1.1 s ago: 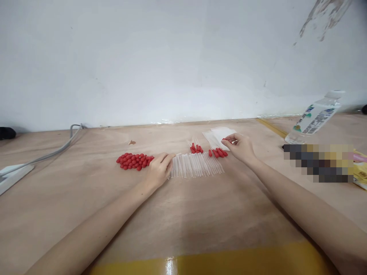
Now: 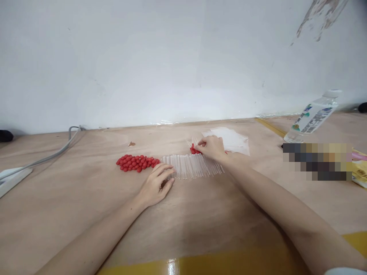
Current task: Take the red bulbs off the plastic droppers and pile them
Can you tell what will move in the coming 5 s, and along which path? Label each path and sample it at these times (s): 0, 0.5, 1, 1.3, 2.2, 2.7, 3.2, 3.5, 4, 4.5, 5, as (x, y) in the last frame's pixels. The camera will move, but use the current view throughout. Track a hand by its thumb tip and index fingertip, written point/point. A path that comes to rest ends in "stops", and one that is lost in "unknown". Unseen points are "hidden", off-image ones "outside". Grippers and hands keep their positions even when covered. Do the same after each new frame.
red rubber bulb: hidden (198, 148) (199, 173) (197, 175) (196, 183) (213, 171) (217, 142) (216, 144) (217, 151) hidden hidden
clear plastic dropper tube: hidden (196, 142) (187, 174) (187, 178) (188, 182) (176, 174) hidden hidden hidden hidden hidden
left hand: (172, 179)/(178, 172) (172, 179)/(177, 172) (179, 181)/(184, 171) (184, 181)/(186, 177) (183, 187)/(187, 186) (171, 180)/(175, 177) (191, 158)/(197, 155) (209, 164)/(208, 166) (191, 178)/(191, 171) (171, 179)/(175, 176) (170, 179)/(175, 173)
right hand: (197, 146)/(199, 147) (198, 141)/(201, 146) (205, 174)/(204, 174) (199, 180)/(196, 172) (197, 183)/(193, 182) (213, 172)/(208, 170) (219, 144)/(217, 142) (216, 147)/(217, 145) (214, 146)/(217, 149) (198, 143)/(202, 147) (201, 141)/(204, 147)

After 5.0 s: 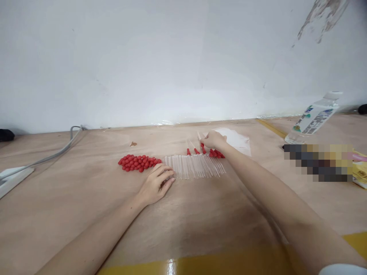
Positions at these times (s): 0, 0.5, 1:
plastic dropper with red bulb: (201, 142) (196, 175) (191, 181)
left hand: (172, 179)/(177, 173) (182, 182)/(190, 173) (186, 185)/(188, 182)
right hand: (202, 142)/(205, 147) (204, 174)/(199, 172) (194, 184)/(191, 180)

